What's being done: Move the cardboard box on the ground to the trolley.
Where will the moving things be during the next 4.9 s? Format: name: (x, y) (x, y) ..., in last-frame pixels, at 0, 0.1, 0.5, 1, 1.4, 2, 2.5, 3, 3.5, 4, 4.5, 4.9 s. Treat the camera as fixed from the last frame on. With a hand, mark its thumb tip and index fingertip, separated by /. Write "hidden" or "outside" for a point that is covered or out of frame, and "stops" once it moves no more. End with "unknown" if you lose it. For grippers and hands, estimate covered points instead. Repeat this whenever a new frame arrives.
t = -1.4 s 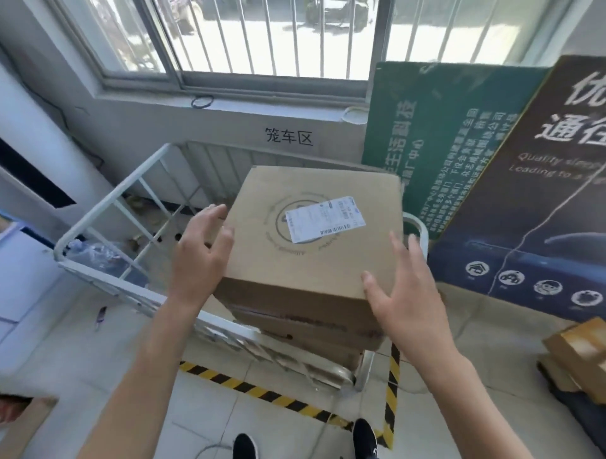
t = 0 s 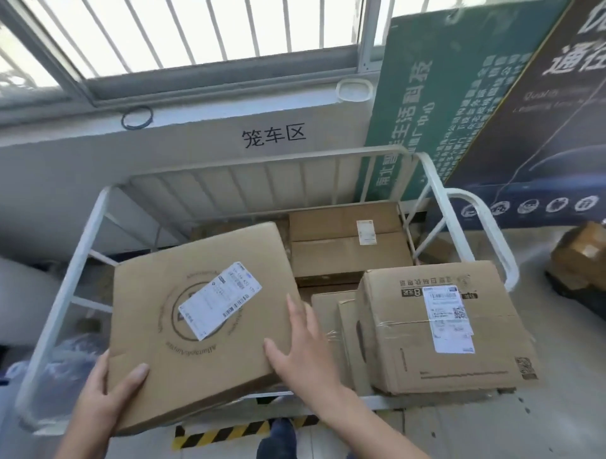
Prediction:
cardboard box with round logo: (204, 322) (195, 315) (234, 305) (245, 330) (253, 316) (248, 311) stops
cardboard box with QR code and long label: (443, 326) (443, 326) (443, 326) (443, 326) (443, 326) (443, 326) (443, 326) (443, 326) (408, 312) (335, 219) stops
350 Boost shoe box: (355, 343) (355, 343) (355, 343) (355, 343) (355, 343) (355, 343) (355, 343) (355, 343) (355, 343) (355, 343) (355, 343) (406, 341)
left hand: (143, 366)/(131, 347) (142, 354)/(124, 334) (195, 327)/(186, 316) (206, 351)/(197, 340) (222, 336)/(211, 324) (218, 331)/(207, 321) (262, 322)/(258, 308) (378, 344)/(359, 321) (393, 315)/(351, 277) (315, 230)/(305, 219) (318, 251)/(301, 245) (366, 337)/(344, 334)
right hand: (264, 337)/(289, 289) (250, 338)/(277, 295) (257, 324)/(283, 297) (263, 337)/(292, 316) (273, 313)/(292, 295) (273, 307)/(287, 290) (272, 305)/(275, 286) (485, 326)/(501, 301) (473, 287)/(489, 275) (369, 223)/(383, 213) (377, 234)/(391, 221) (425, 317)/(454, 306)

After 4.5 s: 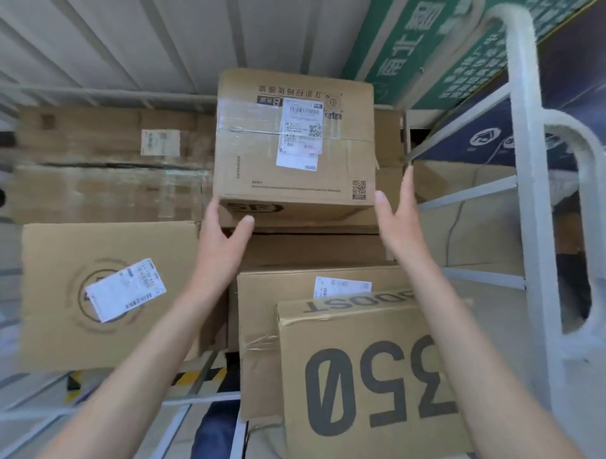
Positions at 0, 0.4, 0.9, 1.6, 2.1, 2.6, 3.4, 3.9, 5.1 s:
cardboard box with round logo: (112, 293) (112, 293) (112, 293) (112, 293) (112, 293) (112, 293) (112, 293) (112, 293) (140, 297)
350 Boost shoe box: (377, 379) (383, 381) (159, 352) (107, 152) (126, 169) stops
long taped cardboard box with green print: (284, 308) (284, 308) (284, 308) (284, 308) (284, 308) (284, 308) (313, 298) (302, 285) (300, 290)
left hand: (250, 216)/(218, 193) (323, 398)/(286, 359) outside/(35, 360) (42, 154)/(26, 145) (65, 186)/(34, 167) (240, 332)/(224, 300) (232, 323)/(204, 307) (284, 337)/(246, 303) (67, 265)/(44, 266)
right hand: (379, 191)/(410, 166) (427, 354)/(479, 340) (342, 319)/(365, 247) (139, 148)/(181, 119) (137, 196)/(173, 173) (366, 327)/(393, 305) (339, 309)/(362, 283) (331, 323)/(360, 279) (320, 189)/(332, 166)

